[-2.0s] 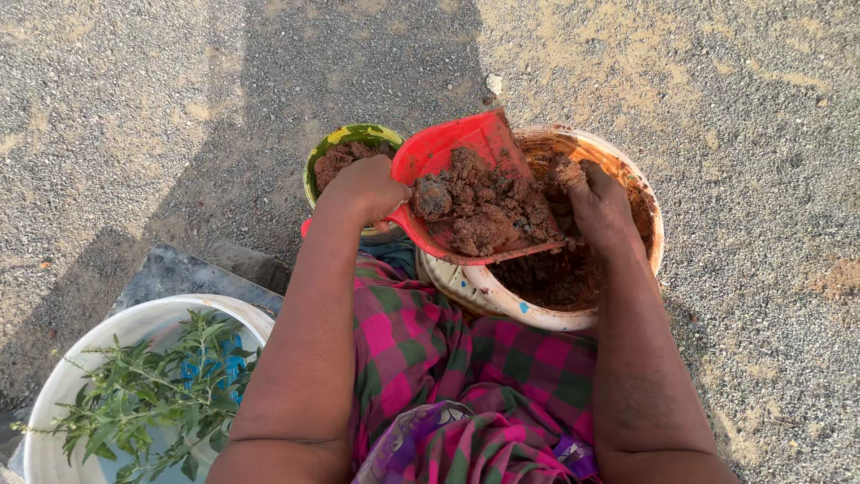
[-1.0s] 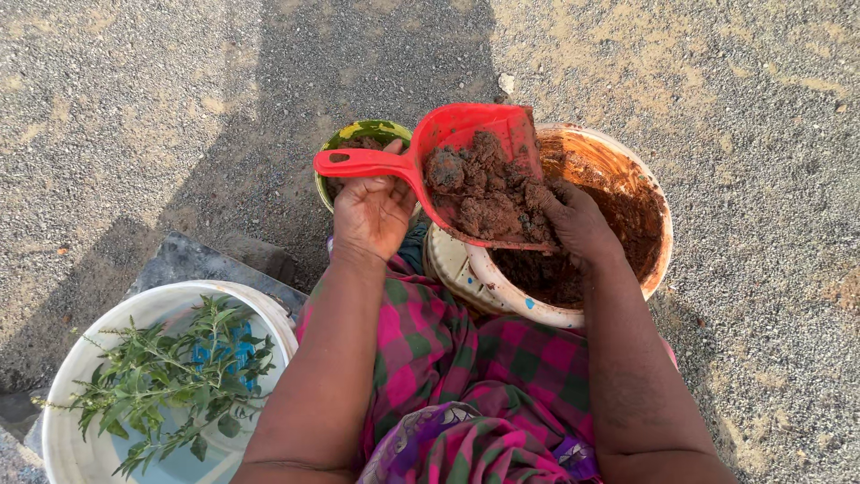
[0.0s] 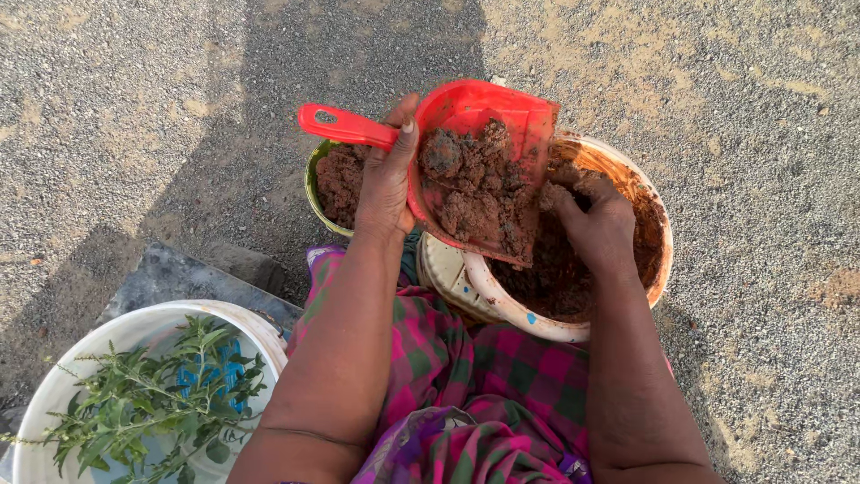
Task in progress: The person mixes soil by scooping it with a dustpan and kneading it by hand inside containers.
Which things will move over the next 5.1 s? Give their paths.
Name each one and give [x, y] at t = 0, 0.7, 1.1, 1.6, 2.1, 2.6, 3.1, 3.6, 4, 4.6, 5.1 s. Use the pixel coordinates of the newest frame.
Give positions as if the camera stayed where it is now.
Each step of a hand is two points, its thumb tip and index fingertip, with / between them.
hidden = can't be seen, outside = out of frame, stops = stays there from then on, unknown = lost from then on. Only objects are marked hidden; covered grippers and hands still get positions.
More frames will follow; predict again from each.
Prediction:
red plastic dustpan: [470, 165] [489, 170] [492, 180] [500, 166] [502, 165] [492, 158] [486, 155] [490, 160] [488, 153] [494, 161] [492, 154]
left hand: [407, 124]/[410, 102] [434, 130]/[434, 106] [455, 133]/[457, 109] [452, 127]/[450, 103] [450, 123]/[451, 99] [438, 118]/[433, 93] [433, 122]/[429, 97] [442, 123]/[435, 97] [441, 123]/[437, 97] [450, 127]/[447, 101] [447, 125]/[443, 102]
right hand: [554, 197]/[564, 178] [569, 207]/[578, 177] [528, 188]/[515, 145] [555, 250]/[557, 205] [534, 231]/[536, 190] [542, 222]/[556, 179] [503, 226]/[510, 184] [541, 210]/[560, 184] [479, 211]/[504, 183] [542, 197]/[556, 171] [508, 221]/[542, 170]

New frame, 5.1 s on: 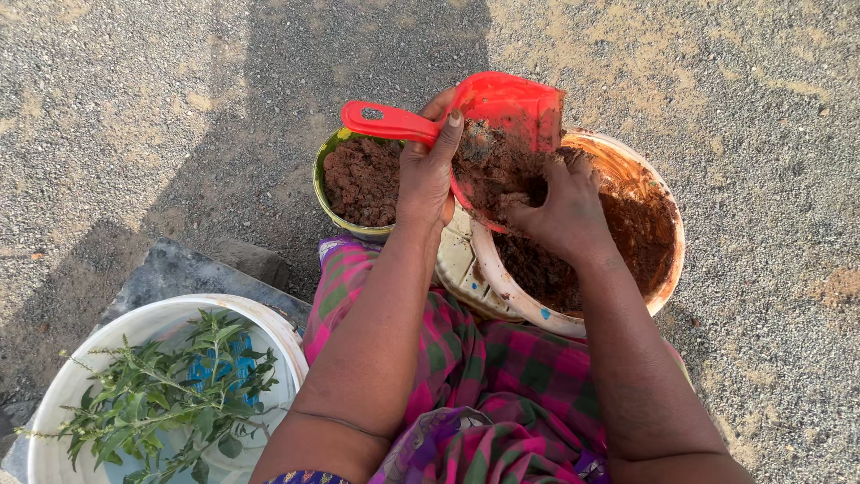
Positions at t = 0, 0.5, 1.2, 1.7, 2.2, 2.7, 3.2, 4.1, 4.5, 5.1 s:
red plastic dustpan: [500, 148] [497, 155] [501, 155] [504, 157] [502, 160] [503, 154] [506, 157] [516, 171] [506, 141] [398, 102]
left hand: [456, 119]/[451, 95] [454, 119]/[449, 96] [462, 121]/[460, 98] [462, 119]/[459, 98] [461, 124]/[457, 105] [457, 118]/[456, 100] [476, 130]/[477, 110] [477, 126]/[475, 107] [455, 113]/[454, 91] [343, 96]/[332, 64]
right hand: [514, 215]/[548, 165] [581, 205]/[589, 174] [519, 198]/[538, 172] [554, 191]/[561, 162] [515, 194]/[526, 162] [544, 190]/[559, 157] [490, 178]/[496, 129] [532, 203]/[537, 154] [604, 193]/[607, 170] [577, 231]/[572, 199]

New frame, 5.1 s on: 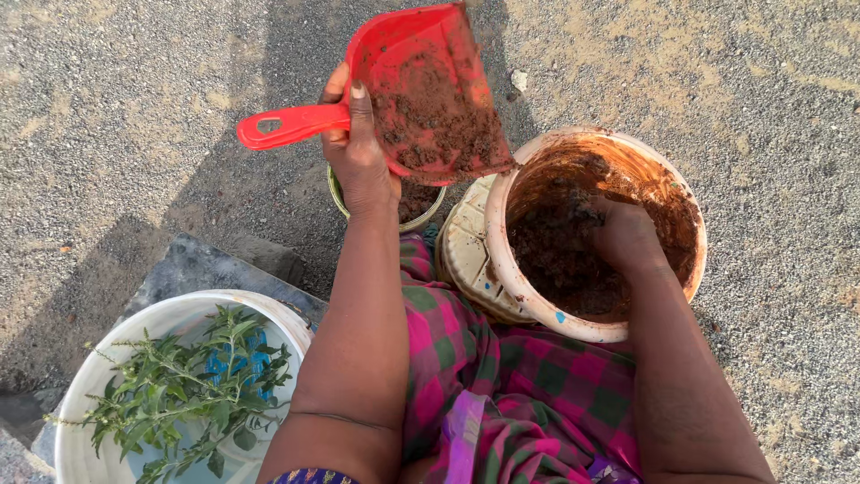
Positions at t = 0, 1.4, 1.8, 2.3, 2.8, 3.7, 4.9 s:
red plastic dustpan: [417, 101] [279, 129] [288, 137] [298, 160] [304, 174] [325, 181] [328, 187]
left hand: [363, 94]/[353, 63] [210, 97]/[211, 93] [221, 104]/[224, 98] [250, 126]/[242, 119] [262, 149]/[259, 150] [291, 165]/[292, 183] [289, 179]/[292, 200]
right hand: [594, 233]/[589, 200] [378, 224]/[389, 198] [377, 220]/[379, 182] [381, 221]/[382, 192] [390, 223]/[385, 197] [369, 161]/[387, 135] [401, 198]/[404, 165]

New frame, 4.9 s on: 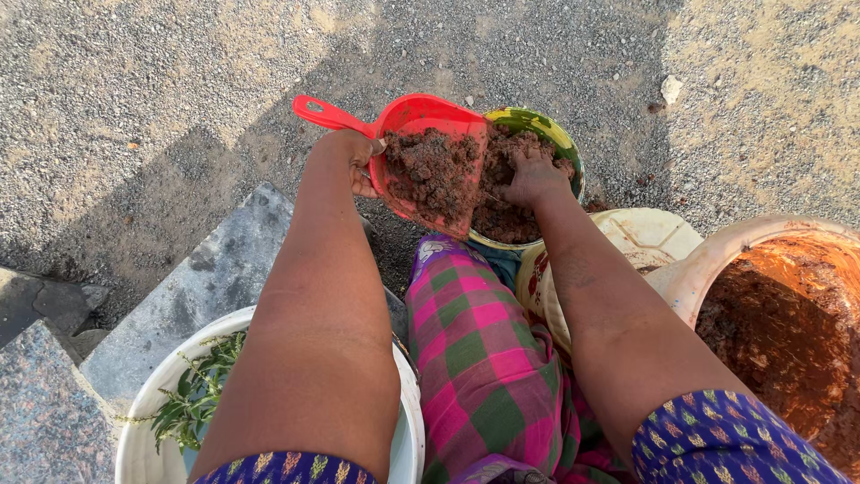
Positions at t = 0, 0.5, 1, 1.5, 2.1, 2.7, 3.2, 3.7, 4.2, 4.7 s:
left hand: [382, 142]/[377, 165] [381, 146]/[377, 166] [387, 146]/[382, 166] [384, 146]/[383, 163] [391, 147]/[388, 167] [395, 147]/[388, 177] [392, 148]/[390, 170] [377, 154]/[375, 175] [374, 159]/[369, 182] [371, 157]/[361, 174]
right hand: [502, 195]/[514, 155] [493, 221]/[515, 178] [492, 237]/[513, 194] [503, 230]/[510, 196] [503, 212]/[502, 195] [429, 175]/[435, 145] [433, 161]/[442, 135] [489, 204]/[497, 169] [482, 225]/[481, 183] [482, 229]/[488, 196]

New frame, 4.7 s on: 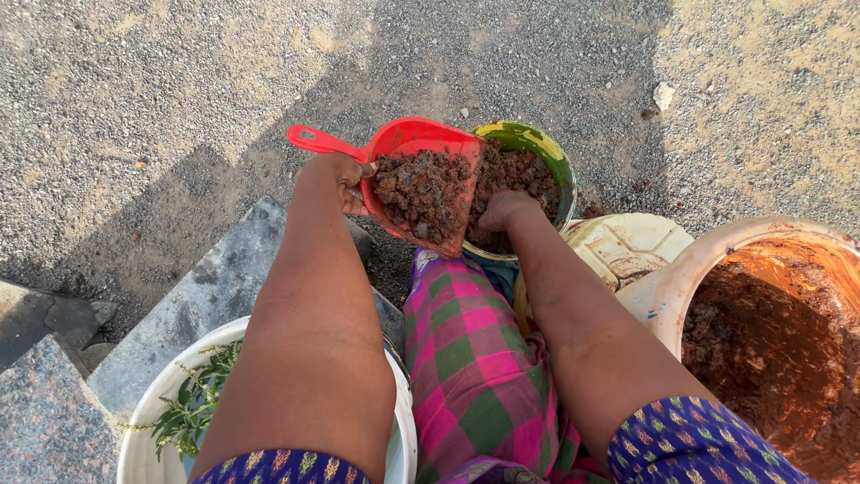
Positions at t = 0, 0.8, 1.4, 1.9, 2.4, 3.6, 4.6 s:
red plastic dustpan: [414, 180] [418, 182] [418, 137] [519, 144] [685, 258] [664, 274] [672, 277]
left hand: [375, 169]/[365, 186] [378, 181]/[381, 186] [374, 154]/[374, 151] [456, 151]/[455, 145] [618, 239]/[613, 232] [659, 198]/[609, 180] [671, 200]/[627, 176]
right hand: [484, 239]/[490, 205] [487, 253]/[497, 226] [531, 179]/[551, 154] [673, 120]/[691, 45] [745, 272]/[809, 194] [722, 308]/[744, 255] [702, 309]/[755, 258]

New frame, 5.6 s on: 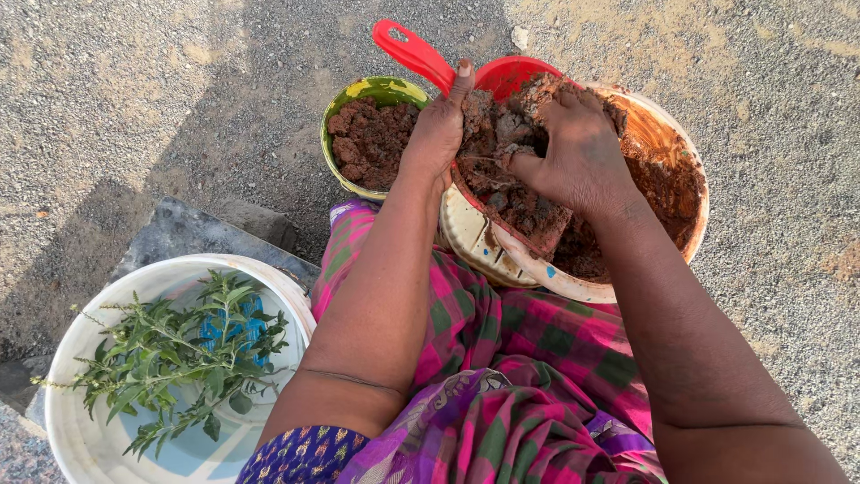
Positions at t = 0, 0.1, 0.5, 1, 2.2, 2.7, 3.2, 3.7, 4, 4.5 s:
red plastic dustpan: [511, 151] [512, 151] [512, 149] [509, 152] [509, 152] [509, 151] [512, 148] [507, 140] [497, 132] [498, 133]
left hand: [463, 75]/[457, 91] [464, 73]/[458, 89] [466, 74]/[460, 86] [466, 74]/[463, 87] [467, 75]/[456, 94] [464, 77]/[454, 91] [465, 74]/[451, 89] [448, 68]/[442, 86] [433, 65]/[431, 85] [433, 66]/[434, 87]
right hand: [517, 161]/[536, 124] [515, 161]/[529, 127] [525, 136]/[527, 109] [552, 155]/[547, 118] [573, 126]/[575, 116] [689, 108]/[667, 71] [633, 158]/[641, 115] [641, 170]/[648, 126] [617, 190]/[592, 164] [633, 147]/[624, 149]

